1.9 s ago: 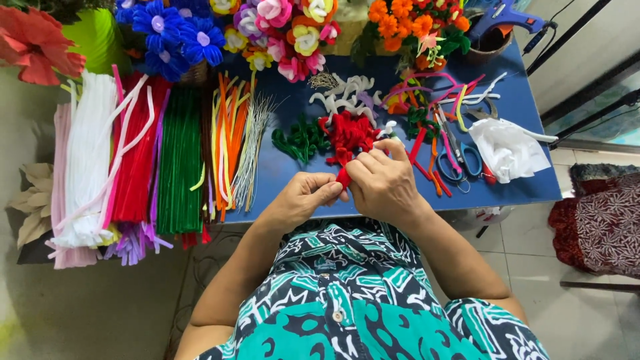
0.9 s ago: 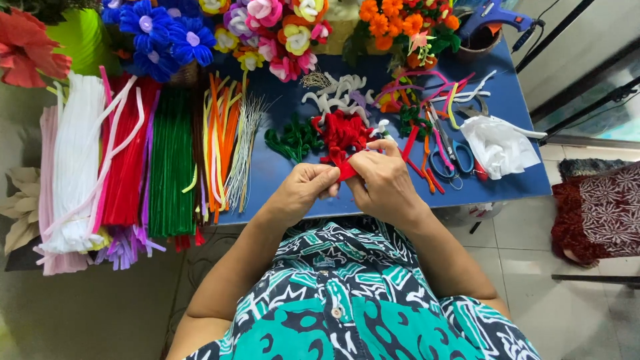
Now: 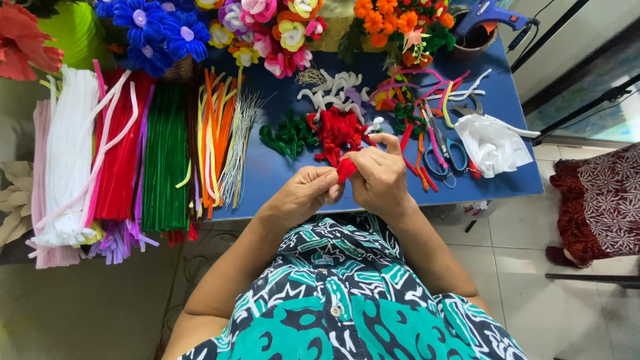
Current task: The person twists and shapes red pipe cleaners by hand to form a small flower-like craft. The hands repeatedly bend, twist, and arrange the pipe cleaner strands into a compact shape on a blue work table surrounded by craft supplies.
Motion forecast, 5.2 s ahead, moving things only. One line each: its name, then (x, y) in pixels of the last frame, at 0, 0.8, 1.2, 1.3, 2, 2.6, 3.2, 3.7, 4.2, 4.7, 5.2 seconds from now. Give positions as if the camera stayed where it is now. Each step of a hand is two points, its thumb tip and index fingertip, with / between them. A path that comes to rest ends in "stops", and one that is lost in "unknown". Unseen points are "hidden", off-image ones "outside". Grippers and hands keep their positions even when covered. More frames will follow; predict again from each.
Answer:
small folded red pipe cleaner petal: (345, 169) (344, 172) (348, 173) (350, 170) (332, 157) (350, 149) (347, 153) (347, 153) hidden hidden hidden
bunch of short red pipe cleaner strands: (405, 140) (405, 140) (405, 140) (405, 140) (405, 140) (405, 140) (405, 140) (408, 142) (410, 139) (394, 141) (370, 136)
left hand: (337, 171)/(335, 196) (340, 179)/(336, 198) (344, 181)/(347, 187) (345, 178)/(347, 184) (336, 167)/(343, 165) (336, 166)/(339, 150) (319, 166)/(324, 156) (327, 168)/(332, 158) (375, 150)/(379, 144) (381, 142)/(378, 144) (364, 142)/(367, 139)
right hand: (342, 163)/(342, 160) (346, 168)/(341, 161) (350, 163)/(344, 165) (350, 160)/(341, 163) (338, 172)/(322, 172) (347, 161)/(341, 174) (373, 128)/(372, 128) (395, 151)/(408, 156) (400, 145)/(400, 149) (384, 147)/(383, 152) (380, 150)/(372, 144)

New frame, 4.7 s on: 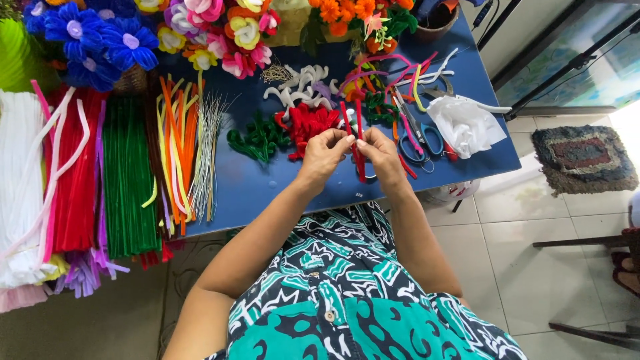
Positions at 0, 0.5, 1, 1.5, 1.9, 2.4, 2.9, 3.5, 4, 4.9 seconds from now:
bunch of short red pipe cleaner strands: (356, 140) (326, 139) (323, 141) (314, 147) (307, 145) (303, 147) (281, 164) (268, 169) (264, 172) (260, 170)
left hand: (355, 137)/(352, 139) (338, 138)/(341, 134) (338, 138)/(340, 139) (337, 136)/(343, 150) (330, 148)/(334, 156) (326, 141)/(332, 158) (318, 143)/(327, 151) (317, 143)/(323, 148) (319, 142)/(323, 149) (312, 143)/(319, 144)
right hand: (359, 142)/(358, 146) (354, 145)/(344, 140) (346, 145)/(344, 144) (337, 146)/(330, 138) (332, 147)/(329, 147) (328, 147)/(325, 148) (335, 148)/(311, 137) (335, 148)/(314, 140) (319, 149)/(310, 139) (311, 148)/(311, 144)

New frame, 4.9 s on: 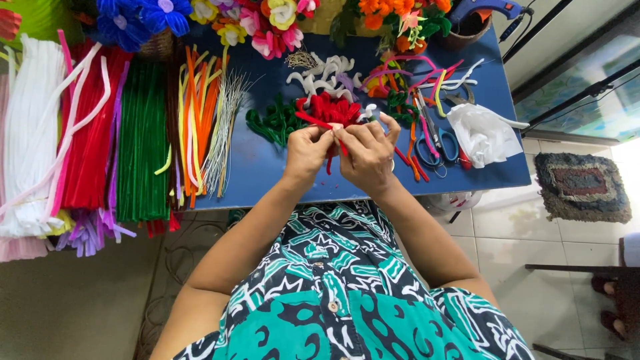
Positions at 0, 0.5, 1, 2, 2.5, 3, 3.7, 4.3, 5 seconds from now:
bunch of short red pipe cleaner strands: (331, 134) (330, 135) (329, 132) (333, 135) (332, 143) (330, 146) (333, 142) (337, 139) (340, 145)
left hand: (332, 132)/(339, 135) (327, 123)/(339, 124) (326, 123)/(337, 121) (335, 141)/(335, 137) (334, 138)/(335, 141) (330, 138)/(335, 149) (341, 148)/(347, 144) (339, 142)/(346, 141) (337, 149)/(340, 153)
right hand: (335, 135)/(335, 132) (337, 140)/(329, 130) (338, 138)/(336, 135) (342, 136)/(334, 131) (342, 142)/(334, 140) (343, 150)/(333, 147) (352, 143)/(340, 138) (351, 153)/(346, 154) (360, 138)/(348, 134)

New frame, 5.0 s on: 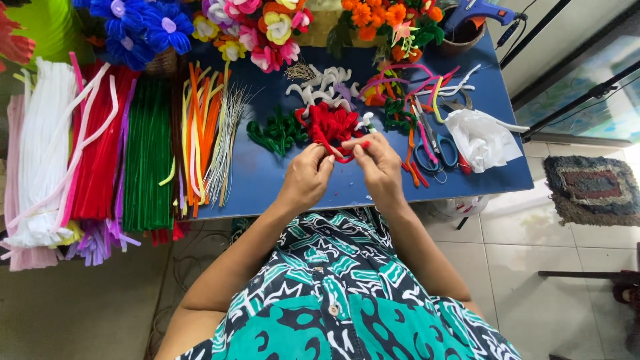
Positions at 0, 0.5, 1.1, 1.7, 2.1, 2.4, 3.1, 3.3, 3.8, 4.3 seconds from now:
bunch of short red pipe cleaner strands: (336, 153) (332, 150) (340, 146) (342, 145) (344, 146) (346, 150) (341, 157) (339, 158) (330, 162) (332, 181)
left hand: (333, 157)/(337, 160) (336, 170)/(333, 172) (331, 157)/(338, 153) (336, 156)/(335, 144) (336, 158)/(335, 154) (333, 158)/(349, 168) (340, 164)/(344, 168) (338, 162)/(342, 159) (332, 158)/(334, 160) (338, 181)/(340, 182)
right hand: (355, 145)/(343, 142) (332, 150)/(325, 140) (348, 132)/(345, 130) (355, 128)/(351, 129) (353, 130)/(351, 130) (362, 128)/(358, 128) (355, 134)/(350, 133) (350, 133)/(344, 128) (337, 161)/(331, 146) (344, 169)/(348, 173)

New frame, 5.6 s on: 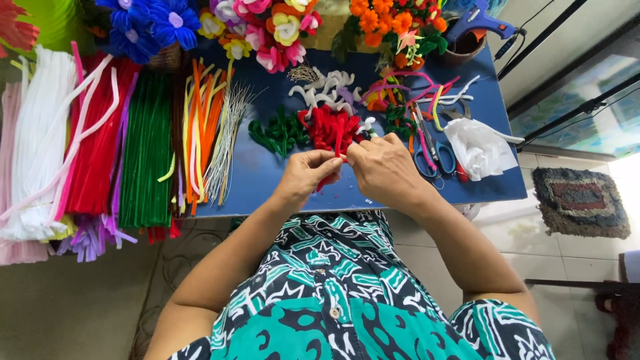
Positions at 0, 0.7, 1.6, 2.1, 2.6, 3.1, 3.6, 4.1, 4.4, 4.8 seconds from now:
bunch of short red pipe cleaner strands: (336, 158) (327, 148) (343, 153) (343, 143) (336, 148) (329, 155) (332, 206) (329, 208) (327, 207) (328, 162)
left hand: (341, 161)/(342, 157) (333, 138)/(331, 137) (340, 146)/(340, 149) (342, 137)/(346, 129) (334, 138)/(339, 140) (334, 148)/(338, 147) (345, 196)/(342, 211) (346, 196)/(340, 210) (342, 194)/(336, 208) (325, 149)/(333, 150)
right hand: (353, 159)/(357, 165) (332, 157)/(329, 168) (354, 156)/(348, 165) (348, 147)/(341, 157) (338, 154)/(329, 164) (332, 166)/(328, 161) (346, 194)/(345, 198) (348, 189)/(343, 197) (343, 186)/(339, 197) (334, 155)/(316, 166)

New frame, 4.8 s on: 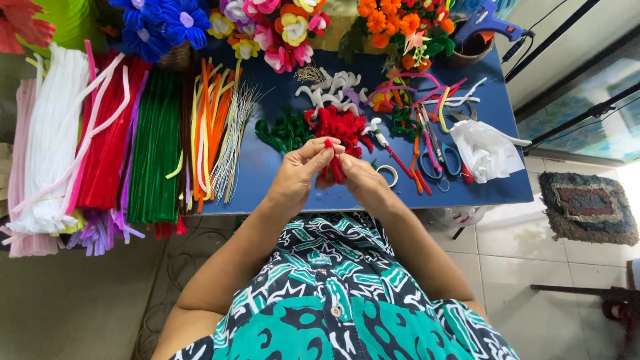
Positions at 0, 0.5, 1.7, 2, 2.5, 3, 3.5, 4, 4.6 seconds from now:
left hand: (331, 148)/(339, 149) (333, 151)/(338, 150) (319, 149)/(325, 151) (327, 152)/(332, 155) (329, 157)/(332, 159) (336, 179)/(338, 175) (338, 171)/(340, 172) (327, 154)/(332, 153) (330, 161)/(330, 155)
right hand: (339, 154)/(321, 164) (341, 160)/(329, 175) (330, 168)/(329, 183) (337, 162)/(332, 176) (339, 164)/(329, 166) (338, 166)/(341, 166) (338, 151)/(333, 157) (332, 160)/(316, 161) (331, 167)/(326, 168)

